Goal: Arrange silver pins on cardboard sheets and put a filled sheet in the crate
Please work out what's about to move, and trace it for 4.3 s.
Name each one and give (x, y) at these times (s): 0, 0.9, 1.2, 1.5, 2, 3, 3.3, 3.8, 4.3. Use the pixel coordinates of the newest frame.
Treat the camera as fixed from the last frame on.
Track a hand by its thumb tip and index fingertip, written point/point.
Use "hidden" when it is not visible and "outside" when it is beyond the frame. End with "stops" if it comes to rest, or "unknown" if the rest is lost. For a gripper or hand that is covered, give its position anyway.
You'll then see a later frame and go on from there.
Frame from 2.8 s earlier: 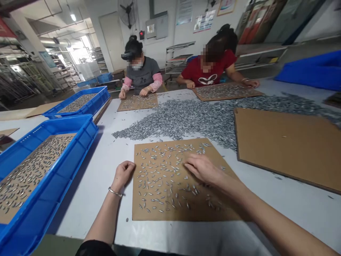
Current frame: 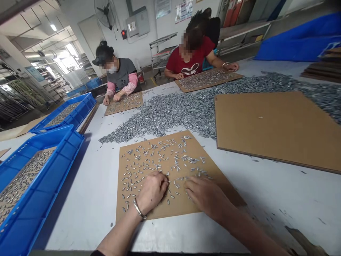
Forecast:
small silver pins: (173, 174) (177, 170) (173, 172) (164, 175) (166, 176) (174, 172) (181, 175) (187, 183) (189, 183)
left hand: (164, 182)/(168, 186) (171, 176)/(174, 180) (161, 170)/(164, 175) (147, 177)/(149, 184) (147, 180)/(149, 187) (167, 181)/(169, 189) (174, 183)/(177, 189) (182, 193)/(185, 198) (186, 193)/(187, 200)
right hand: (188, 186)/(189, 194) (184, 180)/(185, 187) (185, 181)/(185, 187) (180, 183)/(181, 190) (184, 172)/(185, 178) (184, 180)/(186, 187) (191, 183)/(193, 190) (198, 183)/(196, 190) (198, 192)/(199, 200)

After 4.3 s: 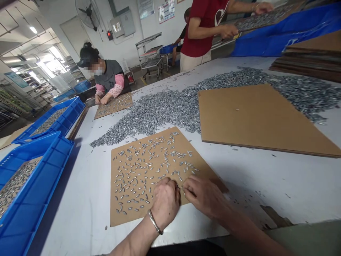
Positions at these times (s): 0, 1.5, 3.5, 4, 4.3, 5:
small silver pins: (178, 178) (168, 179) (171, 169) (159, 174) (161, 172) (173, 161)
left hand: (176, 188)/(178, 194) (155, 186)/(159, 190) (166, 180)/(171, 185) (145, 179)/(150, 184) (148, 179)/(153, 184) (169, 173)/(171, 176)
right hand: (187, 185)/(188, 193) (191, 190)/(191, 198) (186, 175)/(188, 182) (183, 179)/(185, 187) (183, 173)/(187, 181) (180, 166)/(181, 172)

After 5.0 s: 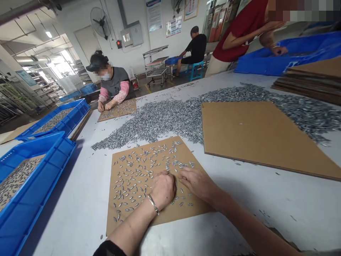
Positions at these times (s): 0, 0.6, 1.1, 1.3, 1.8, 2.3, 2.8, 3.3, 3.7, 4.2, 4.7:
small silver pins: (175, 171) (171, 170) (170, 177) (173, 177) (187, 176) (183, 169) (183, 172) (185, 174) (186, 173) (185, 171) (162, 178)
left hand: (170, 182)/(171, 186) (169, 184)/(169, 190) (158, 179)/(161, 185) (164, 180)/(168, 184) (182, 176)/(183, 179) (183, 176)/(182, 181) (183, 178)/(182, 182) (183, 179)/(183, 184) (182, 177)/(184, 181) (180, 172)/(183, 174) (147, 186)/(150, 189)
right hand: (182, 176)/(182, 183) (178, 175)/(177, 181) (201, 192)/(201, 199) (199, 188)/(200, 194) (198, 183)/(198, 190) (190, 173)/(191, 181) (190, 179)/(190, 185) (205, 174)/(208, 184) (204, 180)/(202, 184) (210, 189)/(210, 196) (199, 174)/(201, 182)

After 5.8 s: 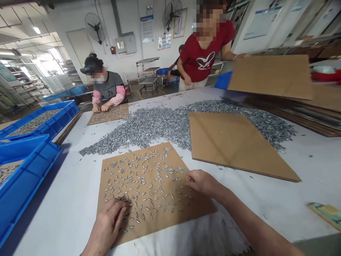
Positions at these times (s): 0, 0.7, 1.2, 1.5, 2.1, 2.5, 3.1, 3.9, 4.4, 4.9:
small silver pins: (147, 188) (149, 190) (167, 176) (174, 174) (179, 179) (184, 184) (184, 182) (175, 175) (180, 175) (179, 175)
left hand: (124, 210)/(128, 207) (122, 208)/(126, 206) (163, 184)/(164, 188) (171, 180)/(170, 182) (180, 185)/(181, 189) (184, 188)/(183, 188) (183, 189)/(183, 189) (170, 175)/(171, 178) (180, 177)/(179, 179) (175, 170)/(177, 176)
right hand: (191, 182)/(193, 186) (190, 176)/(190, 181) (190, 177)/(187, 182) (186, 175)/(184, 181) (192, 171)/(191, 176) (202, 193)/(198, 197) (196, 177)/(195, 184) (195, 177)/(191, 180) (197, 183)/(198, 189) (200, 188)/(200, 193)

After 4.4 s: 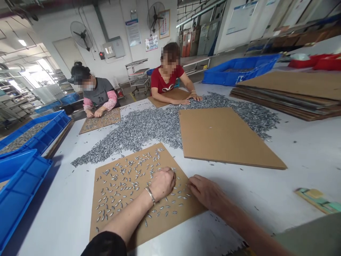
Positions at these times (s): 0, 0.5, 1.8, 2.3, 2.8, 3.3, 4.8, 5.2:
small silver pins: (173, 176) (172, 176) (175, 169) (173, 183) (180, 191) (181, 193) (146, 196) (145, 193)
left hand: (173, 179)/(173, 181) (168, 172)/(170, 177) (170, 166)/(173, 166) (167, 184)/(172, 189) (178, 199)/(180, 202) (177, 201)/(179, 201) (135, 217)/(137, 229) (130, 219)/(133, 230)
right hand: (191, 183)/(192, 189) (194, 188)/(194, 192) (181, 169)/(180, 173) (188, 181)/(189, 187) (202, 194)/(200, 200) (186, 196)/(188, 204) (184, 203)/(185, 212) (164, 176)/(165, 181)

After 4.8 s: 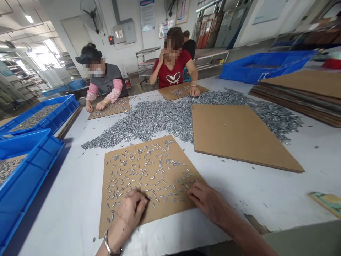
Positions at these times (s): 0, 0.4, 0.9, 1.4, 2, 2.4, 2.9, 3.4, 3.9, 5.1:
small silver pins: (155, 181) (153, 179) (162, 180) (169, 179) (169, 163) (171, 162) (174, 163) (174, 163) (174, 162) (177, 163)
left hand: (144, 198)/(145, 208) (139, 199)/(141, 208) (159, 195)/(163, 201) (163, 187)/(166, 193) (159, 167)/(161, 170) (166, 162)/(167, 165) (170, 159)/(170, 161) (170, 164)/(170, 168) (171, 161)/(171, 164) (173, 164)/(173, 165)
right hand: (191, 191)/(191, 199) (172, 165)/(173, 170) (181, 182)/(181, 188) (188, 171)/(187, 177) (185, 160)/(184, 164) (179, 160)/(179, 164) (180, 155)/(180, 159) (176, 154)/(177, 157) (177, 158)/(179, 163) (186, 157)/(186, 162)

